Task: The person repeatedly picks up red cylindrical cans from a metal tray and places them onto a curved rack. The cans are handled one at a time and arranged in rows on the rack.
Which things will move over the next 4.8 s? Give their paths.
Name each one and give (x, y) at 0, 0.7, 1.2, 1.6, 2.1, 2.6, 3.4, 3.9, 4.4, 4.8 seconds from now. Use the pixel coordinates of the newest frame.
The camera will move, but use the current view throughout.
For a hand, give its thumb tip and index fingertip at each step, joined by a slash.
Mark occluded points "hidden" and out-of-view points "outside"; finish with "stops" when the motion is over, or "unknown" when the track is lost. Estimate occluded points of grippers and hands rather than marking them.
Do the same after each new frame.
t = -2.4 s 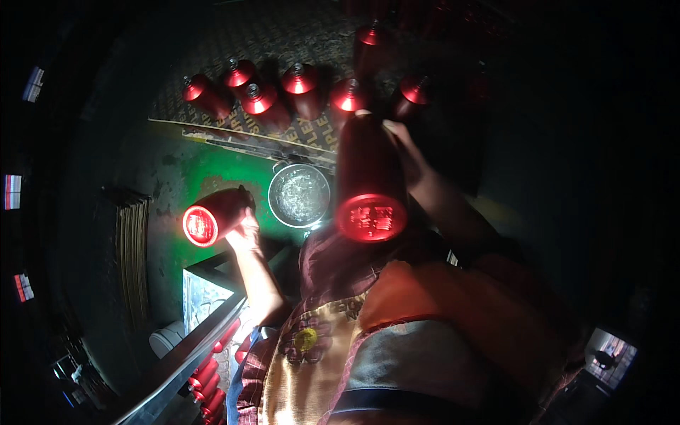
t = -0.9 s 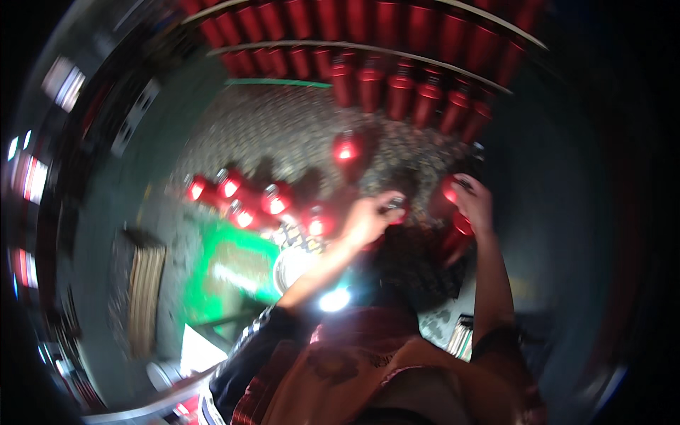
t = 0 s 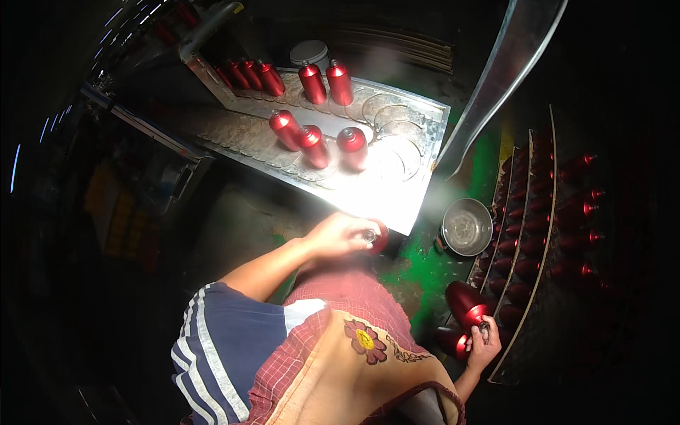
red metal bottle: hidden (237, 157) (227, 136) (295, 77) (300, 79) (300, 79) hidden hidden hidden hidden
red metal bottle: (452, 342) (303, 184) (328, 174) (365, 179) stops
red metal bottle: (374, 236) (256, 136) (295, 154) stops
red metal bottle: (467, 303) (300, 162) (326, 163) stops
red metal bottle: (583, 218) (583, 218) (583, 218) (583, 218) (583, 218) (583, 218) (583, 218) (579, 237) (566, 240) (510, 247)
red metal bottle: (575, 273) (575, 273) (575, 273) (575, 273) (575, 273) (575, 273) (575, 273) (568, 306) (568, 310) (569, 316)
left hand: (369, 246)/(379, 229) (246, 132)/(248, 125) (229, 104)/(236, 99) (302, 44)/(308, 42) (284, 46)/(291, 42) (458, 194)/(460, 203) (595, 232)/(597, 230) (584, 257)/(587, 255) (585, 241)/(586, 239) (575, 254)/(582, 250)
right hand: (473, 328)/(484, 316) (269, 149)/(272, 139) (301, 135)/(307, 123) (357, 166)/(364, 156) (405, 295)/(416, 293) (459, 328)/(468, 326) (586, 265)/(594, 264) (597, 288)/(599, 297) (597, 289)/(601, 295) (591, 295)/(596, 293)

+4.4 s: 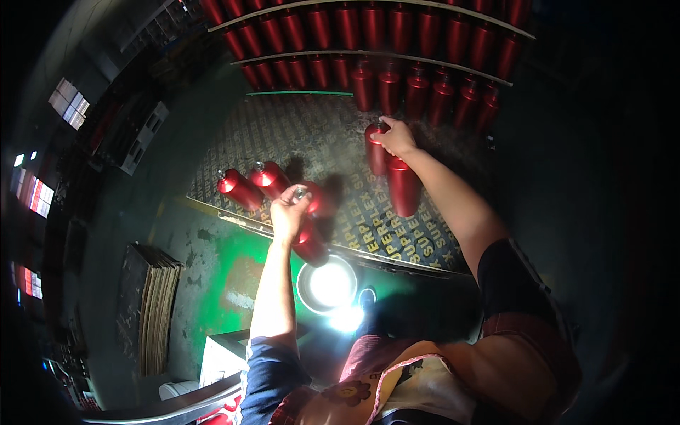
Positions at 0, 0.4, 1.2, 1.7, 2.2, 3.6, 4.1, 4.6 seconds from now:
red metal bottle: (309, 242) (324, 340) outside outside outside hidden hidden hidden
red metal bottle: (309, 200) (318, 216) outside outside outside hidden hidden hidden
red metal bottle: (403, 186) (414, 184) (403, 398) outside outside hidden hidden hidden
red metal bottle: (377, 147) (380, 155) (369, 413) outside outside hidden hidden hidden
red metal bottle: (488, 109) (488, 109) (488, 109) (488, 109) (488, 109) (488, 109) (488, 109) (511, 125)
left hand: (310, 195)/(307, 189) (325, 224)/(319, 209) outside outside outside (292, 388)/(301, 376) (377, 90)/(377, 71) (386, 85)/(383, 68)
right hand: (373, 136)/(380, 118) (381, 146)/(379, 137) (378, 413)/(369, 411) outside outside (496, 264)/(496, 252) (509, 122)/(513, 107) (512, 124)/(516, 109)

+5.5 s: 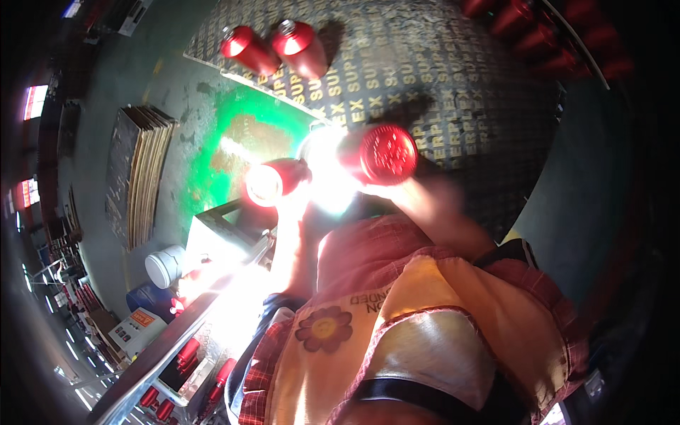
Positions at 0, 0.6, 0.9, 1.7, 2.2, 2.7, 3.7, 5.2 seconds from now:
red metal bottle: (276, 181) (263, 180) (291, 122) (347, 62) stops
red metal bottle: (377, 155) (331, 158) (417, 99) (422, 80) stops
red metal bottle: outside outside outside outside outside (283, 86) (243, 172) hidden
red metal bottle: (570, 63) (570, 63) (570, 63) (570, 63) (570, 78) (497, 171) (396, 180) (508, 131)
red metal bottle: (539, 39) (539, 39) (539, 39) (539, 39) (539, 39) (539, 39) hidden (544, 55)
left hand: (276, 177)/(287, 160) (263, 178)/(275, 167) (267, 114)/(256, 95) outside outside (217, 52)/(246, 28) (239, 165)/(257, 148) (517, 15)/(517, 1)
right hand: (378, 135)/(350, 134) (335, 129)/(319, 129) (426, 88)/(421, 62) (552, 57)/(558, 44) (565, 80)/(577, 72) (533, 156)/(520, 130) (424, 133)/(395, 127) (545, 53)/(556, 44)

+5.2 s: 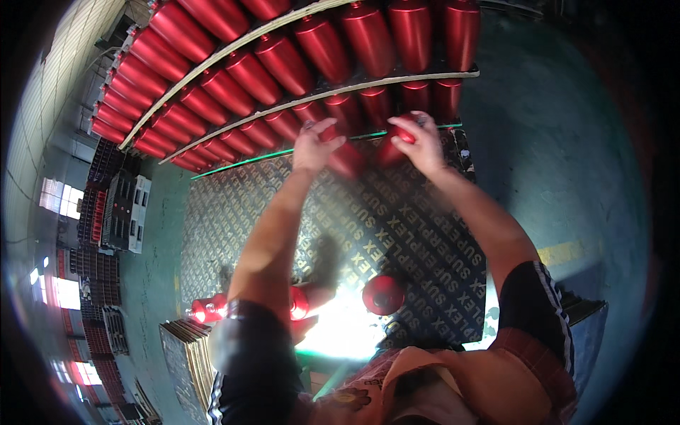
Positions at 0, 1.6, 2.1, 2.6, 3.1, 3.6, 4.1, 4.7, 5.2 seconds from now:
red metal bottle: hidden (278, 331) (278, 331) (278, 331) (280, 326) (331, 412) outside outside outside
red metal bottle: (382, 295) (382, 295) (382, 295) (382, 295) (386, 283) (400, 315) outside outside outside
red metal bottle: (339, 152) (248, 368) (336, 328) (315, 346) (298, 359) (349, 421) outside outside outside
red metal bottle: (397, 141) (312, 370) (437, 307) (422, 318) (423, 318) (437, 352) outside outside outside
left hand: (344, 140)/(335, 120) (255, 368)/(262, 356) (348, 349)/(344, 338) (354, 325)/(353, 317) (289, 334)/(278, 320) outside/(324, 421) outside outside outside
right hand: (397, 140)/(395, 118) (307, 349)/(285, 352) (428, 319)/(419, 310) (415, 312)/(405, 307) (387, 283)/(387, 267) (424, 335)/(420, 329) outside outside outside

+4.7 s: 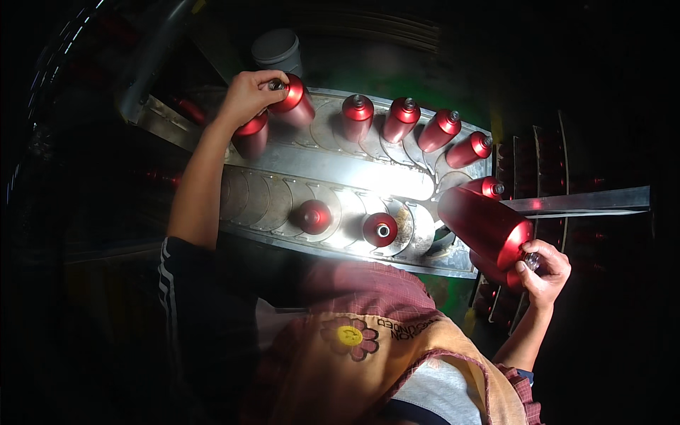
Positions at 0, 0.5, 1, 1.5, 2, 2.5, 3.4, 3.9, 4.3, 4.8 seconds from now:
red metal bottle: (577, 154) (577, 154) (577, 154) (577, 154) (577, 154) (577, 154) (577, 154) (577, 154) (577, 154) (573, 229)
red metal bottle: (585, 180) (585, 180) (585, 180) (585, 180) (585, 180) (585, 180) (585, 180) (585, 180) (585, 180) (593, 238)
red metal bottle: (589, 204) (589, 204) (589, 204) (589, 204) (589, 204) (589, 204) (589, 204) (589, 204) (589, 204) (590, 258)
red metal bottle: (592, 235) (592, 235) (592, 235) (592, 235) (592, 235) (592, 235) (592, 235) (592, 235) (592, 235) (589, 279)
red metal bottle: (483, 225) (467, 213) (368, 202) (391, 221) (482, 238) stops
red metal bottle: (251, 135) (264, 98) (265, 94) (265, 94) hidden hidden hidden hidden hidden hidden
red metal bottle: (499, 268) (454, 250) (418, 235) (415, 242) (458, 238) (490, 246) (441, 135) stops
left hand: (284, 94)/(286, 87) (269, 52)/(272, 47) (231, 153)/(228, 141) (364, 220)/(356, 200) (281, 211)/(242, 212) (326, 202)/(299, 200) (560, 311)/(556, 313) (609, 232)/(607, 228) (612, 217)/(613, 214) (613, 249)/(612, 245)
right hand: (519, 265)/(526, 245) (503, 219)/(510, 201) (416, 212)/(412, 192) (414, 237)/(407, 224) (486, 238)/(487, 226) (519, 254)/(521, 249) (562, 337)/(566, 332) (595, 326)/(597, 324) (613, 285)/(614, 281) (611, 265)/(613, 258)

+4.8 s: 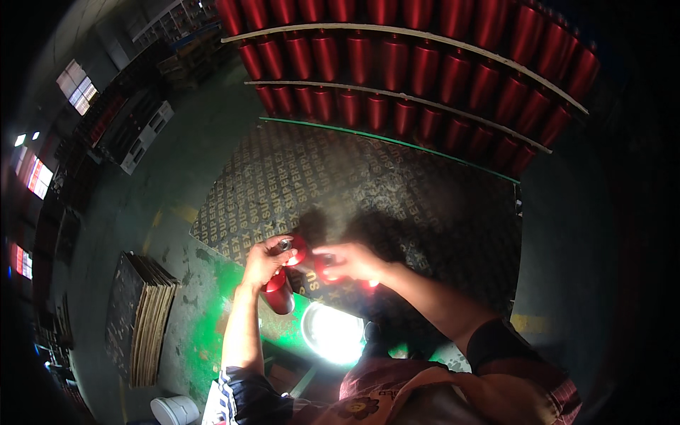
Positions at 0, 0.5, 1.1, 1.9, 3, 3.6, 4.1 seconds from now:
red metal bottle: (277, 291) (316, 363) outside outside hidden hidden hidden
red metal bottle: (292, 251) (310, 327) outside outside hidden hidden hidden
red metal bottle: (327, 266) (374, 319) outside outside hidden hidden hidden
red metal bottle: (367, 278) (401, 366) outside outside outside outside hidden
left hand: (296, 254)/(291, 241) (312, 354)/(308, 344) outside outside outside unknown
right hand: (327, 273)/(317, 250) (396, 342)/(394, 334) outside outside outside unknown

